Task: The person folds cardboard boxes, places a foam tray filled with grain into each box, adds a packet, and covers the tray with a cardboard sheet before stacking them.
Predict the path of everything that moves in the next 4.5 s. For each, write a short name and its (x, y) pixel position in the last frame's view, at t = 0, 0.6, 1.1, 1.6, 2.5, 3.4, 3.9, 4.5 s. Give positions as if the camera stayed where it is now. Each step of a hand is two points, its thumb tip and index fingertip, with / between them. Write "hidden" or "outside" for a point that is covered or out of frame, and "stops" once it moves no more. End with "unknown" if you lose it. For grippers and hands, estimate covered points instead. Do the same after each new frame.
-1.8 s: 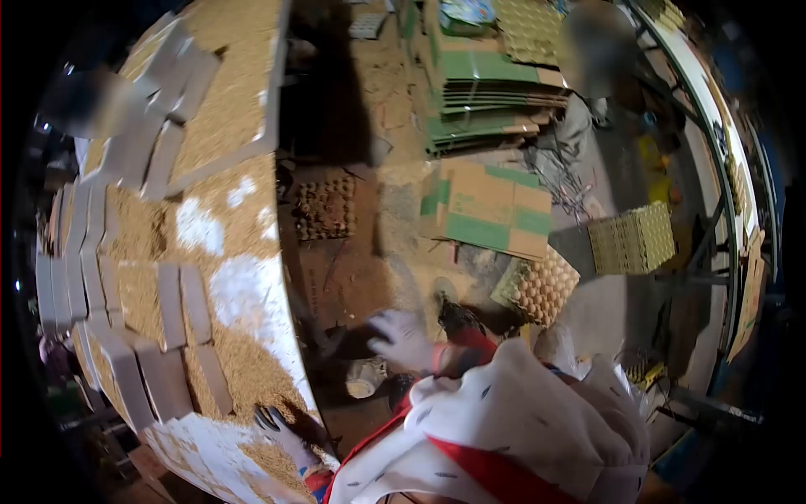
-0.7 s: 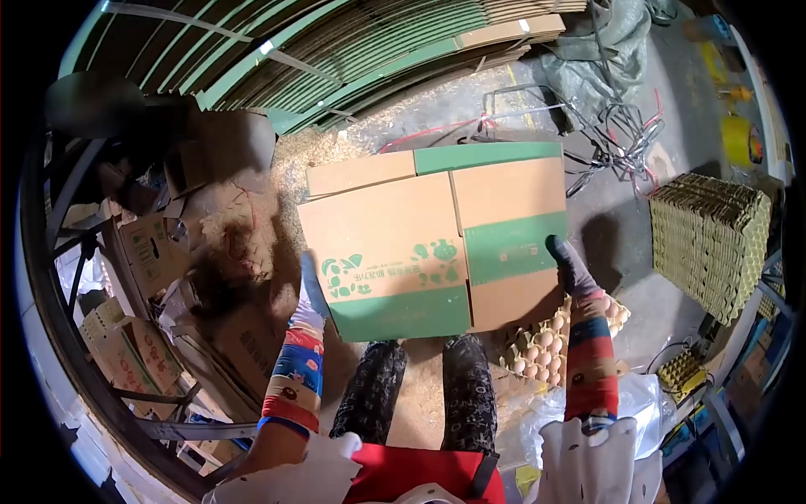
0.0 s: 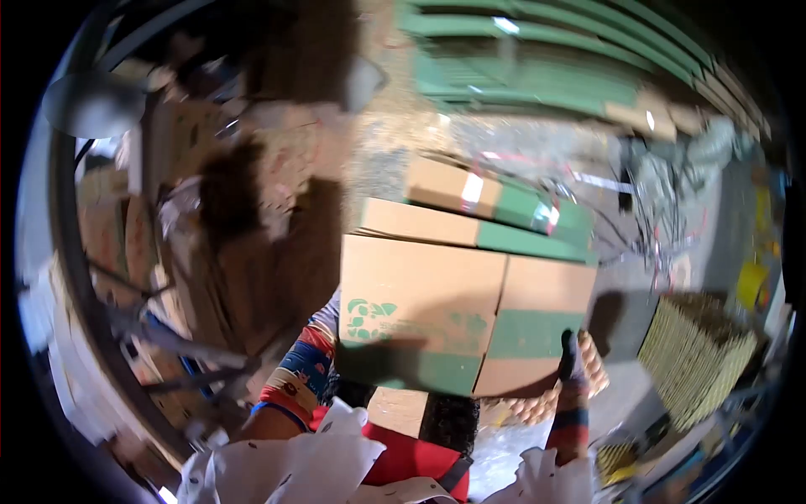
stack of flat green and brown boxes: (463, 309) outside outside outside stops
left hand: (347, 272)/(365, 264) outside outside/(207, 494) (140, 468)/(132, 454) unknown
right hand: (570, 335)/(575, 334) (229, 493)/(239, 465) (176, 495)/(185, 486) (172, 499)/(161, 477) unknown

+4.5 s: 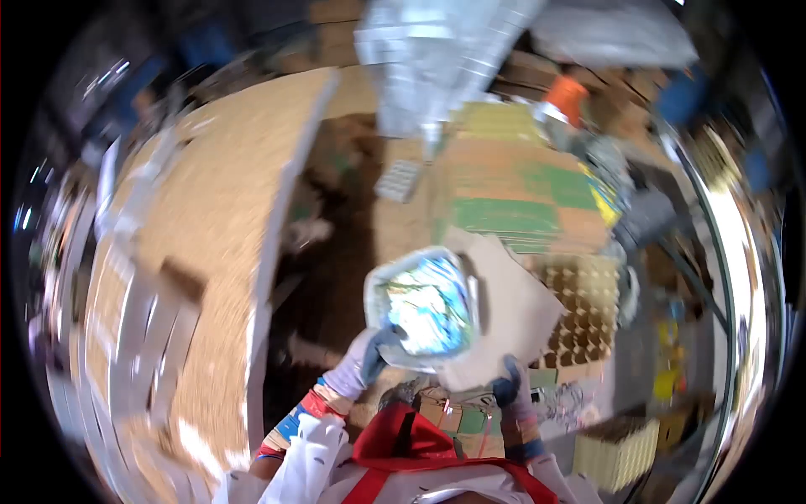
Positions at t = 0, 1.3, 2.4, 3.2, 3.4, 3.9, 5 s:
stack of grey cardboard sheets: (497, 309) outside outside stops

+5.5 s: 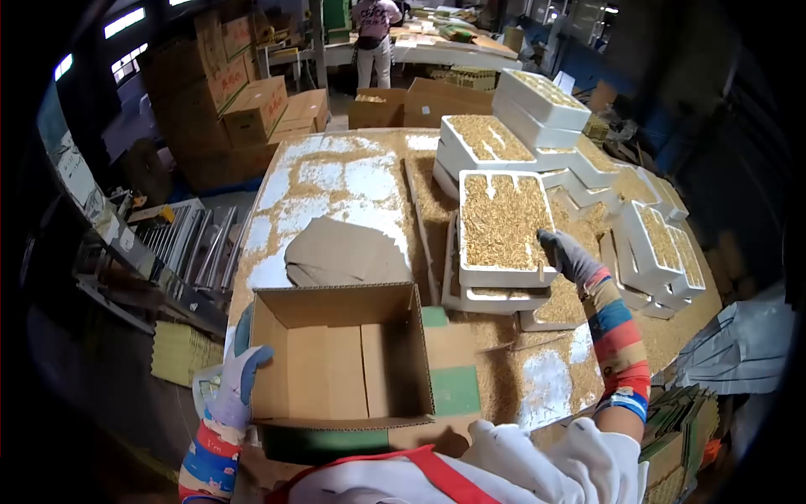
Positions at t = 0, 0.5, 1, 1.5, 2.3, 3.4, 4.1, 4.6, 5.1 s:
stack of grey cardboard sheets: (346, 256) (346, 256) (346, 256) (346, 256) (346, 264) (503, 175) (594, 271) stops
green and brown cardboard box: (340, 357) (359, 354) (350, 414) (364, 366) (345, 373) (345, 373) (345, 357) (362, 356) (372, 359)
white foam tray of grain: (505, 227) (466, 179) (360, 369) (340, 366) (348, 373) (348, 373) (348, 373) (348, 373) hidden
plain cardboard sheet: hidden hidden hidden hidden hidden hidden (493, 184) (329, 377) (361, 374)
left hand: (267, 355)/(259, 306) (270, 337)/(265, 303) (252, 323)/(260, 305) (269, 314)/(272, 298) (243, 417)/(228, 408) (220, 405)/(216, 399) (253, 324)/(255, 287) (235, 326)/(259, 315) (314, 385)/(290, 334)
right hand: (537, 237)/(537, 244) (538, 195)/(521, 186) (366, 345)/(361, 320) (364, 394)/(351, 369) (361, 256)/(387, 223) (567, 218)/(561, 205) (547, 314)/(540, 300) (381, 428)/(375, 407) (402, 395)/(410, 369)

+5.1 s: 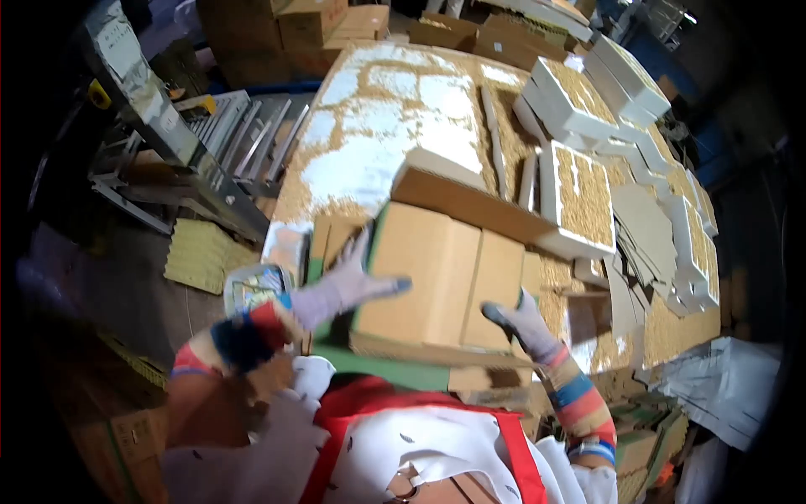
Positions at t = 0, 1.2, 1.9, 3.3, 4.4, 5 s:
green and brown cardboard box: (447, 271) (357, 147) (388, 138) stops
green and brown cardboard box: hidden (421, 264) (421, 303) (374, 284) (422, 298) (445, 279)
plain cardboard sheet: (451, 283) (359, 138) (388, 144) stops
plain cardboard sheet: (438, 165) (481, 135) hidden hidden hidden hidden
left hand: (402, 290)/(371, 230) (314, 165)/(318, 162) (374, 378)/(398, 348) (268, 246)/(317, 243) (364, 315)/(321, 213) (325, 310)/(324, 268)
right hand: (494, 311)/(495, 287) (501, 144)/(514, 139) (439, 362)/(449, 309) (423, 373)/(432, 333) (508, 302)/(514, 261) (516, 353)/(531, 295)

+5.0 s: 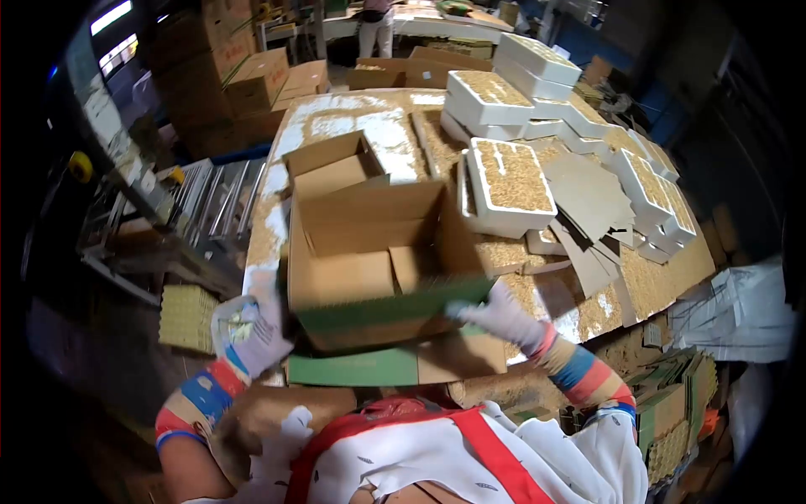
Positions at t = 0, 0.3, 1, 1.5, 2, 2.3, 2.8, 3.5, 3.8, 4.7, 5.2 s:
green and brown cardboard box: (384, 265) (386, 272) (388, 275) (368, 300) (384, 298) (388, 278) stops
white foam tray of grain: (510, 183) (508, 180) (506, 195) (421, 205) (395, 279) (372, 277) (393, 288) (393, 288) (393, 288) hidden hidden
small blue and white packet: hidden hidden hidden hidden hidden hidden hidden (388, 293) (370, 302) hidden hidden
small blue and white packet: hidden hidden hidden hidden hidden hidden hidden (359, 290) (318, 266) hidden hidden
plain cardboard sheet: hidden hidden hidden hidden hidden hidden hidden (502, 154) (498, 202) (355, 282) (390, 282)
left hand: (281, 297)/(279, 269) (314, 257)/(296, 218) (316, 259)/(308, 211) (298, 241)/(298, 228) (306, 236)/(309, 225) (290, 244)/(291, 232) (238, 333)/(227, 325) (380, 257)/(355, 225) (312, 237)/(300, 218) (287, 230)/(298, 222) (358, 309)/(323, 266)
right hand: (459, 311)/(462, 258) (529, 197)/(532, 187) (535, 179)/(530, 174) (462, 165)/(441, 148) (394, 250)/(381, 232) (392, 299)/(402, 278) (502, 184)/(517, 166) (518, 161)/(534, 156) (516, 222)/(524, 215) (403, 310)/(376, 264) (446, 294)/(446, 276)

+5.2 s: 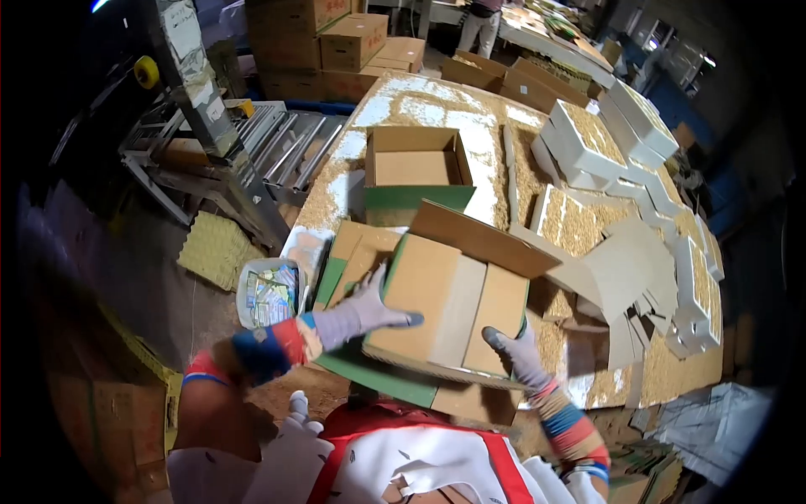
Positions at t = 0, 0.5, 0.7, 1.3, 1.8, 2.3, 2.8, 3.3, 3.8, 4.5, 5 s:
green and brown cardboard box: (456, 300) (536, 124) (433, 152) (418, 147) stops
green and brown cardboard box: hidden (424, 295) (424, 295) (422, 328) (426, 311) (461, 202) (415, 281) (416, 283) (404, 296) (415, 274) (432, 269)
white foam tray of grain: (588, 139) (588, 139) (588, 139) (588, 139) (588, 139) (588, 139) (588, 139) (588, 139) (588, 139) (589, 138) (571, 124)
plain cardboard sheet: (458, 306) (525, 120) (419, 152) (404, 144) stops
left hand: (412, 318)/(385, 260) (342, 163)/(360, 161) (359, 165)/(374, 166) (360, 380)/(363, 320) (340, 279)/(342, 251) (252, 207)/(288, 152) (338, 209)/(367, 214) (397, 318)/(420, 271) (372, 256)/(368, 248) (393, 233)/(400, 208) (382, 237)/(383, 193)
right hand: (504, 332)/(506, 312) (566, 163)/(565, 154) (479, 175)/(483, 164) (443, 401)/(439, 368) (465, 409)/(455, 385) (565, 220)/(572, 180) (446, 302)/(463, 243) (481, 370)/(469, 314) (490, 318)/(504, 281) (560, 128)/(570, 121) (591, 170)/(605, 134)

